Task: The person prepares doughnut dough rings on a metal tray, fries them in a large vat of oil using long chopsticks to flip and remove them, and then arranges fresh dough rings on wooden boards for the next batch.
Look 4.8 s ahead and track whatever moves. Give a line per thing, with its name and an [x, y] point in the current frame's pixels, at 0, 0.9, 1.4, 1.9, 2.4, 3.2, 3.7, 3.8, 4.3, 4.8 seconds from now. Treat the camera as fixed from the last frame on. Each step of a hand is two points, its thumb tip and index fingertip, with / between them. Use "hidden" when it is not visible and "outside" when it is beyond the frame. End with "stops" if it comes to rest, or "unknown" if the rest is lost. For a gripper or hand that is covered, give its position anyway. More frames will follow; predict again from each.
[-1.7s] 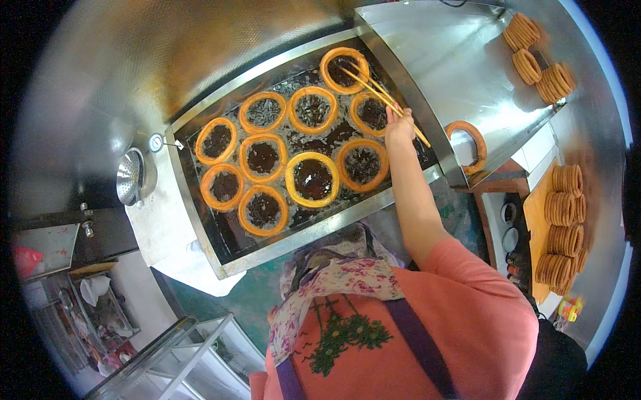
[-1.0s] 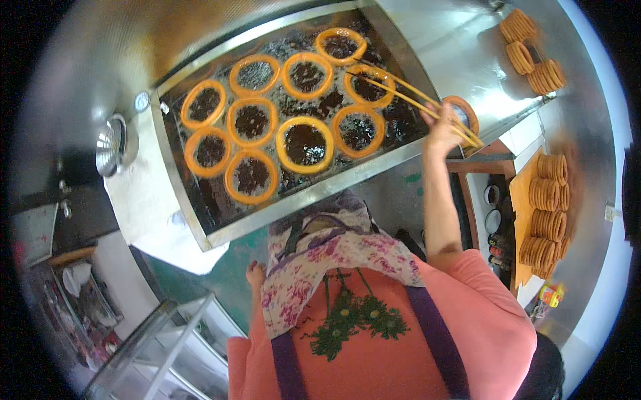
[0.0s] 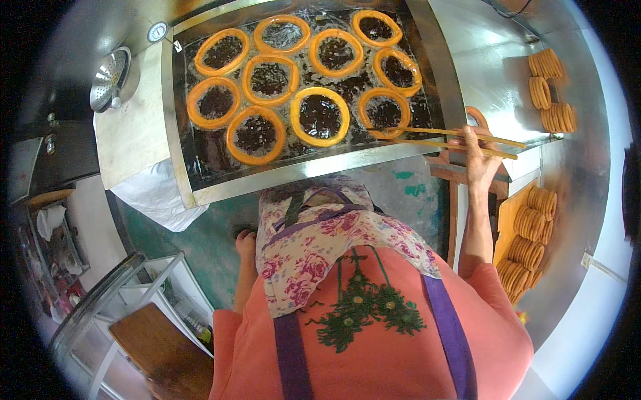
long wooden chopsticks: [446, 140] [381, 103] [368, 95] [337, 72] [330, 50] [334, 53] [363, 17] [362, 16] [346, 26] [325, 42]
pale yellow frying dough ring: [319, 116] [319, 116] [319, 116] [319, 116] [304, 120] [310, 117] [316, 98] [314, 100] [308, 123] [308, 123]
left hand: [251, 234]/[247, 229] [257, 238]/[251, 233] [249, 240]/[243, 235] [293, 265]/[284, 265] [318, 273]/[310, 273] [331, 282]/[322, 284] [321, 269]/[312, 270] [318, 269]/[309, 269] [282, 255]/[275, 254] [253, 248]/[248, 244]
right hand: [470, 127]/[468, 127] [400, 87]/[397, 89] [384, 73]/[385, 75] [343, 46]/[343, 49] [325, 25]/[327, 28] [337, 17]/[337, 22] outside outside [340, 2]/[341, 4] [316, 26]/[321, 28]

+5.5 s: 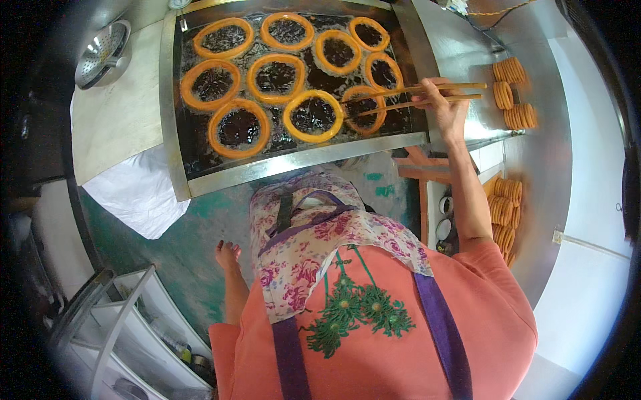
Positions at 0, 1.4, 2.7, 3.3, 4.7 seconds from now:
long wooden chopsticks: [414, 98] [464, 156] [423, 141] [457, 122] [370, 116]
left hand: [227, 243]/[221, 239] [222, 225]/[224, 221] [245, 238]/[242, 232] [253, 240]/[249, 234] [268, 248]/[262, 243]
right hand: [429, 81]/[427, 83] [489, 159]/[483, 157] [441, 143]/[436, 143] [467, 124]/[463, 122] [409, 108]/[400, 108]

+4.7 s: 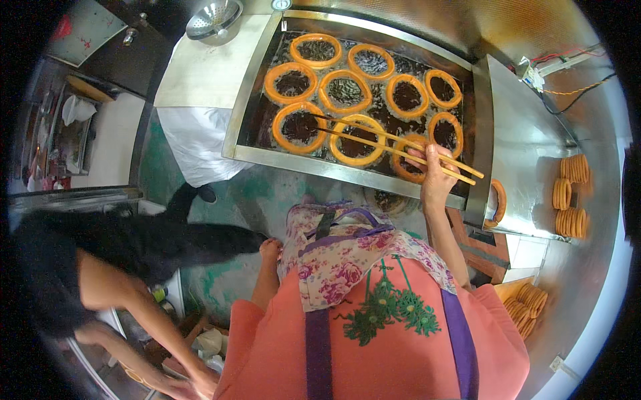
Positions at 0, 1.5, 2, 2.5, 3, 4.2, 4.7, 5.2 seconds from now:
long wooden chopsticks: [396, 144] [495, 225] [485, 208] [452, 197] [437, 191] [481, 177] [476, 174] [445, 199]
golden brown frying dough ring: [413, 158] [413, 158] [413, 158] [413, 158] [411, 147] [454, 133] [453, 137] [418, 161]
left hand: [278, 243]/[275, 238] [255, 218]/[243, 213] [253, 232]/[243, 227] [252, 229]/[241, 222] [254, 223]/[241, 216] [262, 221]/[254, 216] [266, 222]/[257, 217] [262, 229]/[252, 222]
right hand: [433, 146]/[427, 145] [502, 235]/[501, 231] [494, 208]/[491, 205] [467, 201]/[464, 201] [457, 219]/[453, 216] [501, 224]/[496, 221] [498, 227]/[493, 224] [469, 234]/[464, 232]

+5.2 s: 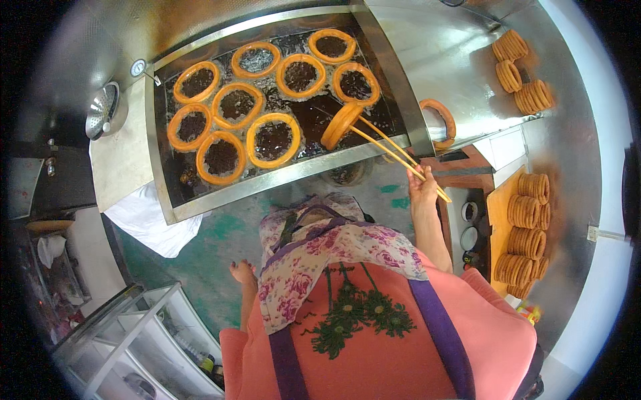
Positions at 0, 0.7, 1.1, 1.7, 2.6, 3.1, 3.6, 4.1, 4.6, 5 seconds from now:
long wooden chopsticks: [386, 145] [386, 132] [428, 160] [486, 132] hidden hidden hidden hidden hidden hidden
golden brown frying dough ring: [342, 125] [322, 116] [322, 116] [322, 116] [322, 116] hidden hidden hidden hidden hidden
left hand: [243, 261]/[233, 260] [241, 261]/[229, 260] [235, 255]/[229, 254] [240, 251]/[229, 250] [328, 299]/[327, 305] [304, 337]/[305, 341] [329, 330]/[337, 329] [357, 377]/[358, 369] outside outside
right hand: [429, 165]/[423, 165] [410, 129]/[409, 131] [437, 156]/[434, 155] [514, 161]/[507, 159] [296, 155]/[299, 157] [225, 235]/[230, 231] [182, 308]/[183, 304] [244, 390]/[242, 385] outside outside

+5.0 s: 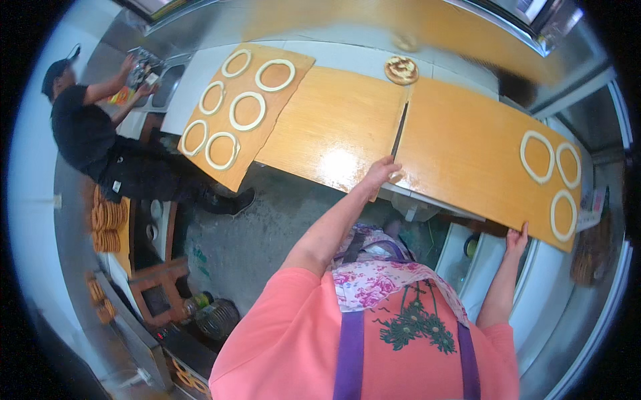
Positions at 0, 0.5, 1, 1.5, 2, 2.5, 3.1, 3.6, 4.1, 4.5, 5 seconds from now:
wooden board with three dough rings: [486, 160] [498, 163] [497, 177] [453, 163] [394, 162] [388, 147] [390, 143] [391, 143] [374, 133] [370, 129] [378, 132]
wooden board with six dough rings: [238, 110] [238, 110] [238, 110] [238, 110] [238, 110] [238, 110] [249, 108] [250, 105] [252, 103] [257, 100] [257, 99]
left hand: [399, 164]/[393, 157] [402, 163]/[392, 153] [390, 169]/[378, 159] [319, 172]/[313, 162] [288, 169]/[282, 162] [292, 147]/[282, 136] [243, 184]/[242, 182] [244, 178]/[245, 176] [258, 170]/[256, 168] [267, 168]/[266, 165] [274, 175]/[279, 173]
right hand: [526, 221]/[524, 216] [528, 219]/[528, 215] [532, 235]/[534, 229] [491, 223]/[495, 215] [439, 219]/[441, 214] [432, 211]/[429, 212] [433, 209]/[430, 210] [436, 209]/[435, 208] [418, 191]/[419, 189] [388, 177]/[388, 177] [395, 192]/[391, 196]

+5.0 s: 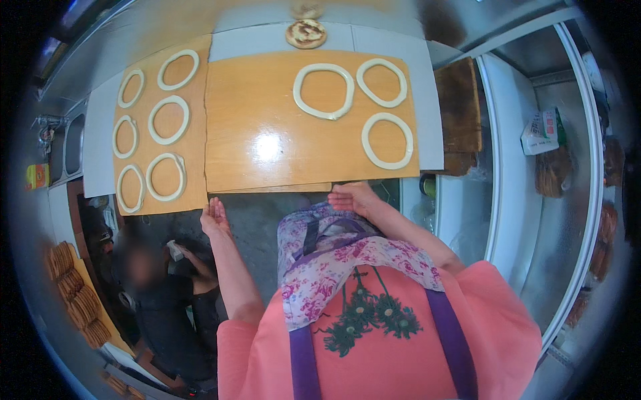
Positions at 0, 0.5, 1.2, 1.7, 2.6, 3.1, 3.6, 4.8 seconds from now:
large raw dough ring: [324, 91] [324, 91] [333, 71] [328, 68] [324, 73] [324, 76] [325, 84] [326, 88]
left hand: [207, 206]/[210, 202] [281, 120]/[267, 110] [308, 85]/[298, 67] [312, 77]/[308, 61] [298, 64]/[303, 60] [294, 77]/[291, 70] [308, 85]/[304, 63] [367, 79]/[355, 61]
right hand: [338, 186]/[334, 190] [368, 104]/[371, 91] [338, 76]/[332, 67] [336, 76]/[331, 65] [354, 86]/[348, 76] [355, 86]/[351, 74] [328, 76]/[320, 66] [390, 75]/[390, 66]

